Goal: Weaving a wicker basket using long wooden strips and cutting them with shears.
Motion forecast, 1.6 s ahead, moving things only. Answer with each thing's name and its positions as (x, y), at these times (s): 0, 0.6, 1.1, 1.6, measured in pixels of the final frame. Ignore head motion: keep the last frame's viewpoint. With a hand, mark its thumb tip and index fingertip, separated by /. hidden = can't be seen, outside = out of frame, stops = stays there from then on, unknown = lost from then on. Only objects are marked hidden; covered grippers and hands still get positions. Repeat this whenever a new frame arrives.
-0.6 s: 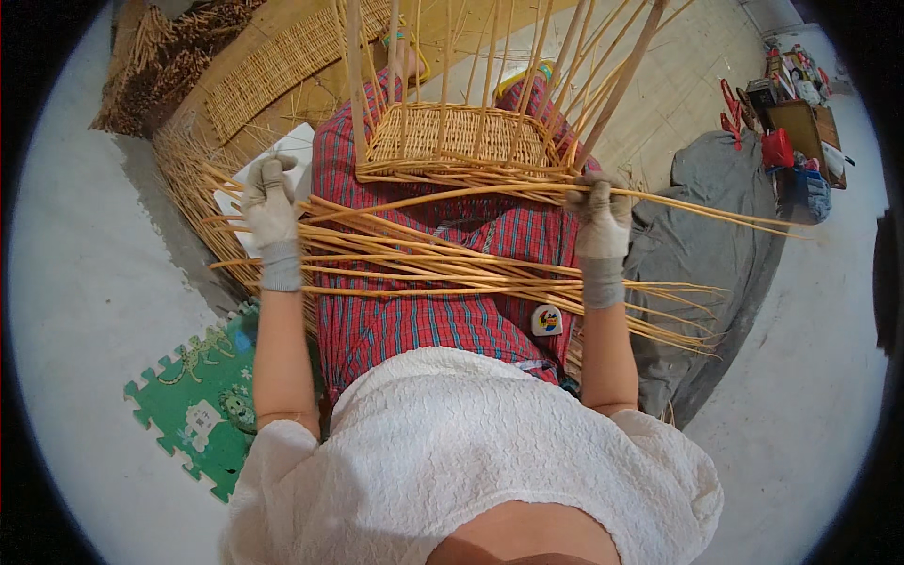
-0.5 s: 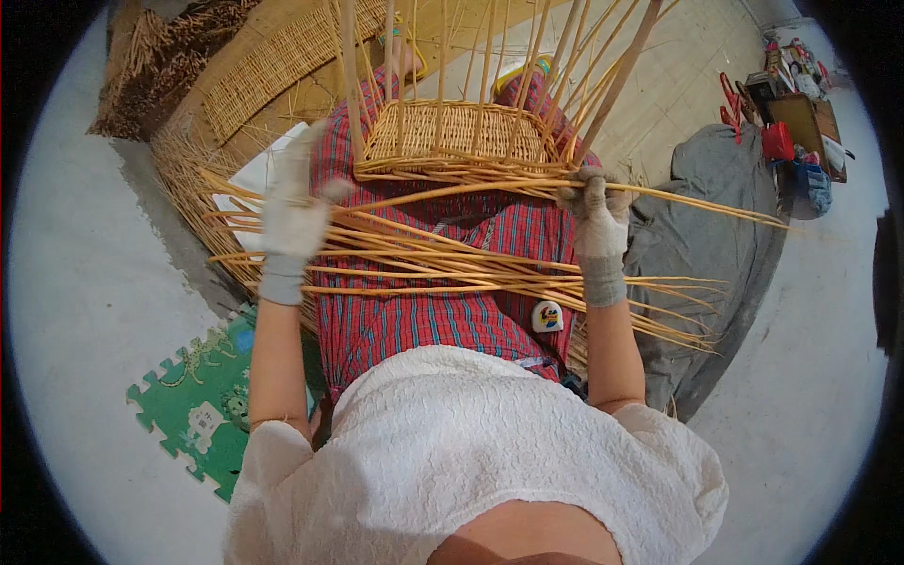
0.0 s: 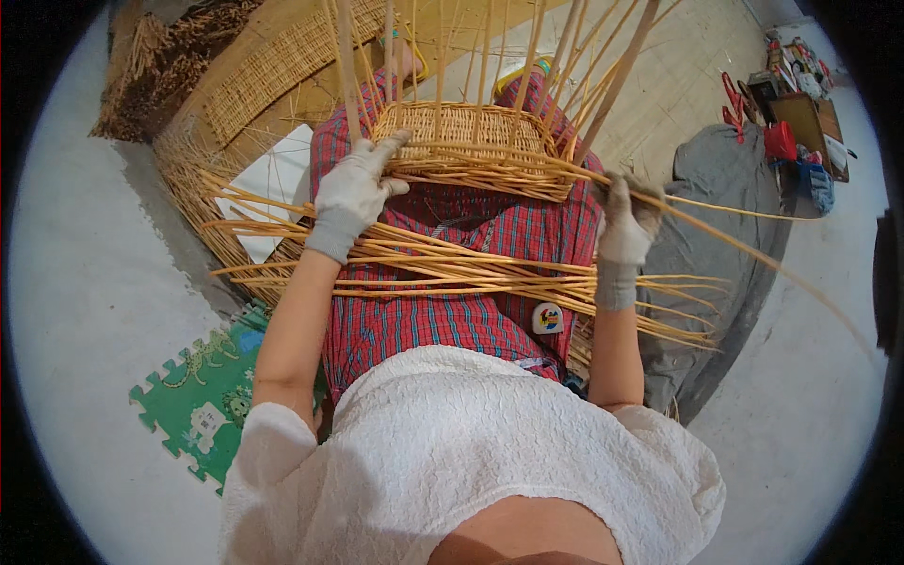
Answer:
long wicker strip: (636, 195) (620, 224) (652, 211) hidden
left hand: (406, 183)/(408, 141) (394, 172)/(402, 138) (454, 161)/(445, 163) (449, 147)/(447, 157)
right hand: (610, 185)/(619, 179) (598, 211)/(602, 207) (592, 186)/(601, 182) (485, 35)/(499, 16)

